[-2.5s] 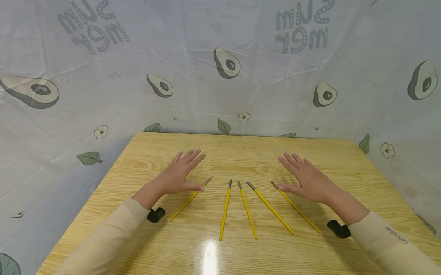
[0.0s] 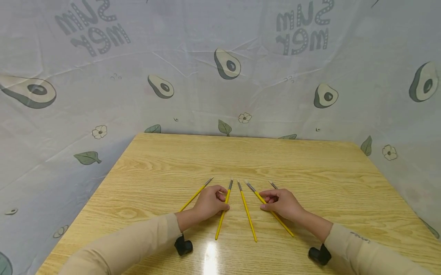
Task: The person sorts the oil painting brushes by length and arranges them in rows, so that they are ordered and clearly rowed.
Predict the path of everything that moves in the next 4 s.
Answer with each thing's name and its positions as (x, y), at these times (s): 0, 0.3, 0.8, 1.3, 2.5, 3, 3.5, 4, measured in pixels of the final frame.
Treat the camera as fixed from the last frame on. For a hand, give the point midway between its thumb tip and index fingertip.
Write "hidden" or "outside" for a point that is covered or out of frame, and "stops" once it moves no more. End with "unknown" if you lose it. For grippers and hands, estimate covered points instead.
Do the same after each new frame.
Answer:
yellow paintbrush: (224, 209) (224, 210) (224, 210) (223, 208) (215, 193) (206, 181) (206, 169) (208, 160)
yellow paintbrush: (270, 209) (270, 208) (269, 205) (271, 204) (263, 191) (253, 176) (246, 165) (241, 161)
left hand: (233, 201) (232, 201) (231, 200) (231, 200) (222, 185) (214, 173) (212, 160) (214, 151)
right hand: (264, 200) (264, 201) (266, 201) (267, 199) (263, 181) (256, 167) (249, 157) (244, 151)

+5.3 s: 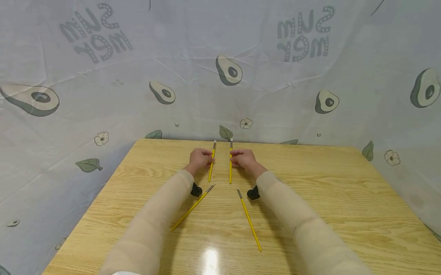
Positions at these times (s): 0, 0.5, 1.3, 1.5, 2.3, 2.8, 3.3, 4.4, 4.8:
left hand: (218, 157) (218, 158) (218, 160) (218, 160) (219, 159) (219, 159) (216, 157) (213, 168) (210, 175)
right hand: (234, 156) (235, 158) (233, 160) (233, 160) (233, 159) (233, 159) (234, 159) (236, 163) (237, 170)

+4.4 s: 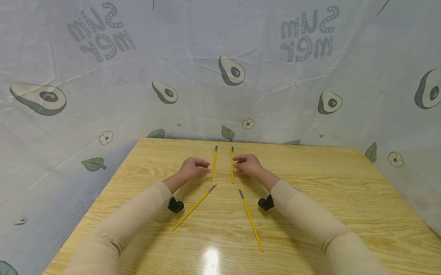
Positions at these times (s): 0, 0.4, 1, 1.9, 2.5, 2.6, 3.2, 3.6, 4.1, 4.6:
left hand: (215, 167) (211, 175) (206, 186) (205, 196) (208, 199) (209, 199) (208, 199) (208, 199) (207, 199) (205, 195)
right hand: (238, 162) (239, 170) (249, 181) (251, 203) (249, 207) stops

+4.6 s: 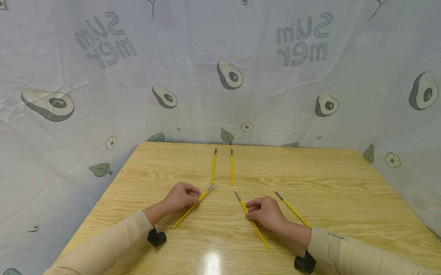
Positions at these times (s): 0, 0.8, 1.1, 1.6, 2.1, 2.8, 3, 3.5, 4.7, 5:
yellow paintbrush: (194, 205) (196, 211) (197, 213) (198, 215) (200, 216) (202, 219) stops
yellow paintbrush: (252, 220) (252, 220) (252, 219) (246, 218) (237, 220) (231, 221) stops
left hand: (205, 197) (205, 200) (207, 203) (208, 204) (210, 206) (212, 209) stops
right hand: (249, 211) (249, 211) (250, 209) (245, 208) (237, 210) (230, 211) (231, 211) stops

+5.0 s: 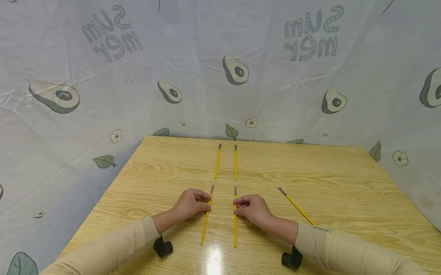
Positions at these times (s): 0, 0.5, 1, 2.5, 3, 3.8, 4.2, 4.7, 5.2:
right hand: (238, 208) (238, 207) (238, 206) (287, 190) (296, 195) (295, 201) (295, 201) (295, 200) (290, 201)

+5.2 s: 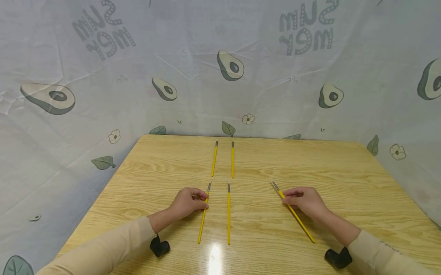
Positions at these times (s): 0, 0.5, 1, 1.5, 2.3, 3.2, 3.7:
yellow paintbrush: (293, 212) (282, 217) (268, 221) (261, 220) (260, 219) (257, 219) (255, 217)
right hand: (287, 197) (276, 201) (264, 205) (259, 205) (258, 205) (256, 205) (254, 204)

